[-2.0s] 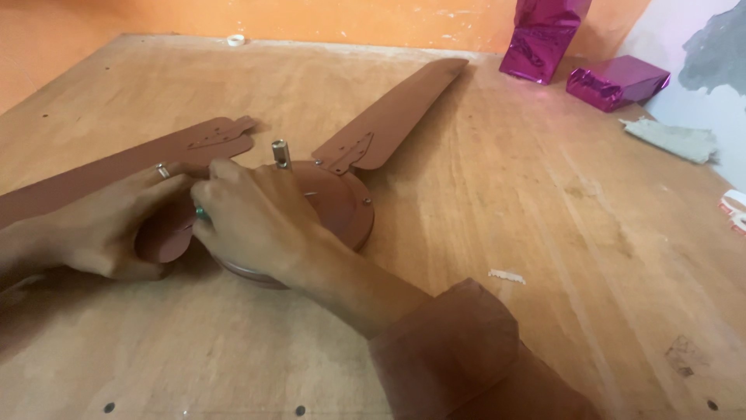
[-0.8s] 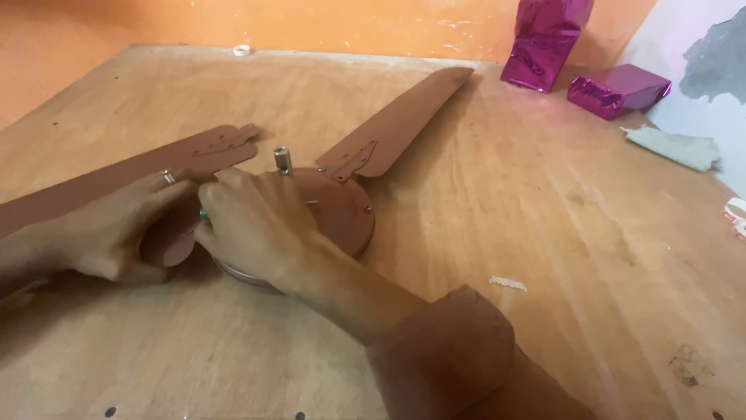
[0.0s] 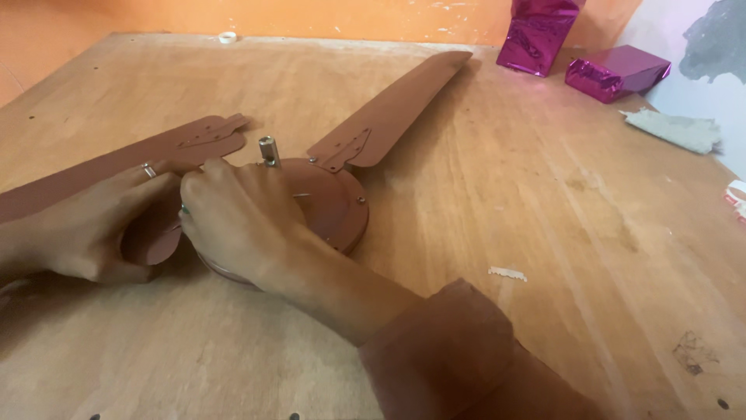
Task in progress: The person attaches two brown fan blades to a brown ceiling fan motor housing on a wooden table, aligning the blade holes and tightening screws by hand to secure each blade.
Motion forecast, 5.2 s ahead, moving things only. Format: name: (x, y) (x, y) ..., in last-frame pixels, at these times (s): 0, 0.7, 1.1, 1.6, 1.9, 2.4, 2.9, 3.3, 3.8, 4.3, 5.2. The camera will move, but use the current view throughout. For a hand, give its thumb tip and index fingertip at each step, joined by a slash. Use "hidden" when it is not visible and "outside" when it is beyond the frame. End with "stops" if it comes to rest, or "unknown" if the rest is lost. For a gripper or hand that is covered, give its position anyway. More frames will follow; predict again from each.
left hand: (156, 268)/(199, 175) (158, 271)/(195, 181) (161, 270)/(198, 185) (163, 265)/(199, 190) (157, 267)/(200, 197) (159, 274)/(198, 194) (161, 273)/(204, 187) (155, 270)/(199, 198) (158, 270)/(199, 191) (147, 270)/(192, 191) (171, 274)/(205, 188)
right hand: (188, 216)/(213, 209) (190, 225)/(205, 212) (192, 224)/(211, 209) (193, 224)/(209, 208) (206, 215)/(219, 211) (198, 219)/(218, 214) (195, 219)/(212, 213) (198, 221)/(212, 215) (196, 224)/(208, 214) (194, 226)/(205, 219) (208, 209)/(212, 217)

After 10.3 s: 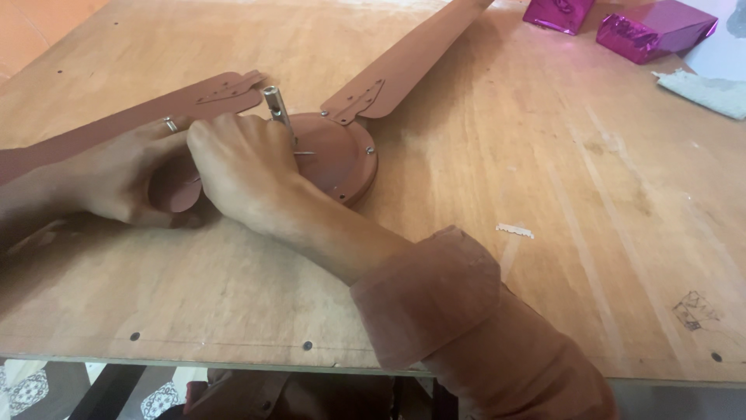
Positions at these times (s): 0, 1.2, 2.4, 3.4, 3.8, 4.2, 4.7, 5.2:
brown fan blade: (175, 188) (158, 177) (138, 68) (46, 152) (39, 154) (38, 163) stops
left hand: (191, 225)/(223, 141) (170, 207)/(210, 141) (147, 174)/(176, 161) (170, 147)/(181, 148) (171, 144)/(188, 131) (202, 225)/(215, 139) stops
right hand: (220, 161)/(220, 158) (194, 151)/(210, 150) (190, 144)/(191, 124) (190, 154)/(189, 140) (195, 148)/(182, 127) (217, 148)/(223, 140) (208, 139)/(203, 133) (204, 139)/(208, 131)

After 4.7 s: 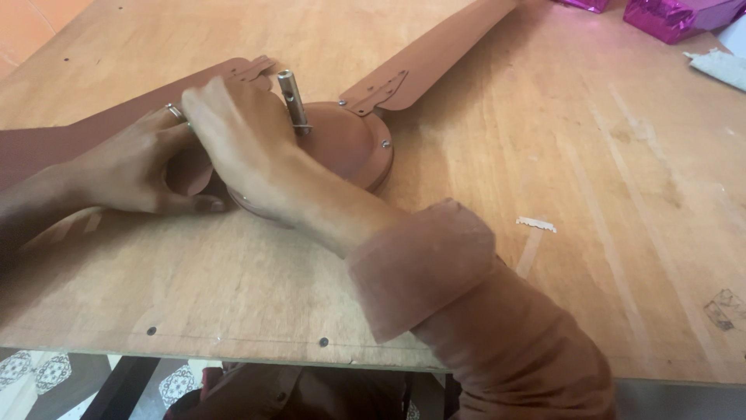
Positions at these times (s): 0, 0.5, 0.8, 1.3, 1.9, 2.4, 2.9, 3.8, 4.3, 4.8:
brown fan blade: (49, 152) (45, 154) (45, 154) (44, 154) (58, 145) (74, 147) (68, 151) (67, 154) (71, 154) (38, 159)
right hand: (219, 127)/(214, 121) (215, 127)/(219, 119) (217, 124)/(217, 118) (225, 125)/(223, 122) (225, 131)/(215, 120) (219, 126)/(217, 124) (223, 135)/(221, 129) (242, 151)/(228, 135) (241, 147)/(228, 133) (229, 134)/(229, 133)

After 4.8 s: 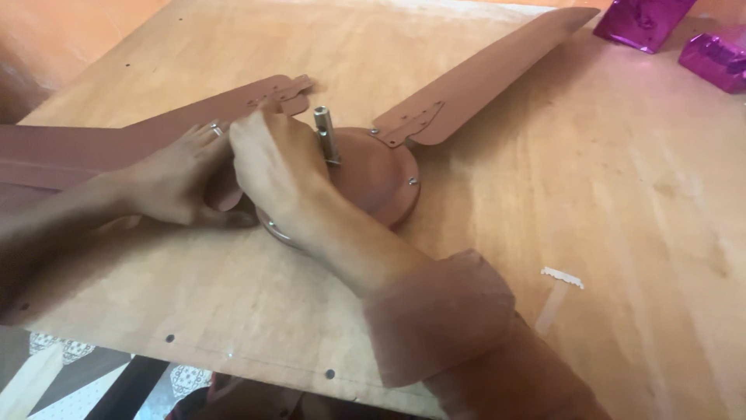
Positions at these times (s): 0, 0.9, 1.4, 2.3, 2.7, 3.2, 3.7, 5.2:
brown fan blade: (84, 162) (77, 166) (72, 163) (74, 165) (84, 162) (83, 160) (81, 161) (116, 151)
left hand: (247, 224)/(255, 136) (244, 225)/(255, 128) (243, 225)/(249, 141) (243, 225)/(253, 128) (242, 223)/(254, 138) (245, 224)/(252, 142) (242, 226)/(250, 136) (252, 223)/(262, 120)
right hand: (259, 152)/(260, 151) (258, 150)/(257, 151) (259, 152)/(257, 154) (258, 151)/(258, 153) (269, 173)/(260, 165) (266, 166)/(258, 160) (251, 153)/(259, 154) (268, 159)/(267, 158)

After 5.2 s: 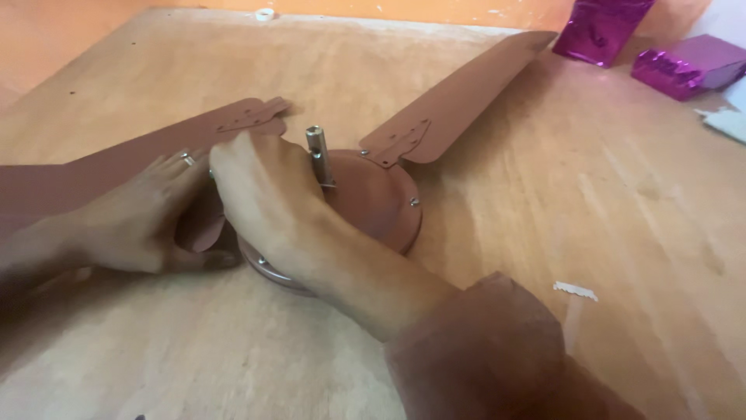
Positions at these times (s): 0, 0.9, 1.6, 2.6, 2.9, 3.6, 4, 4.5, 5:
brown fan blade: (51, 195) (28, 198) (28, 200) (29, 200) (30, 210) (37, 195) (26, 201) (17, 205) (15, 198)
left hand: (230, 264)/(234, 146) (222, 264)/(223, 153) (217, 262)/(224, 154) (223, 263)/(230, 153) (221, 268)/(224, 155) (216, 261)/(222, 156) (213, 262)/(223, 152) (219, 261)/(225, 147) (211, 257)/(224, 160)
right hand: (245, 190)/(244, 189) (225, 186)/(241, 186) (226, 187)/(243, 182) (231, 194)/(237, 186) (230, 190)/(233, 184) (232, 182)/(227, 180) (231, 185)/(229, 179) (224, 196)/(229, 179) (226, 196)/(229, 177)

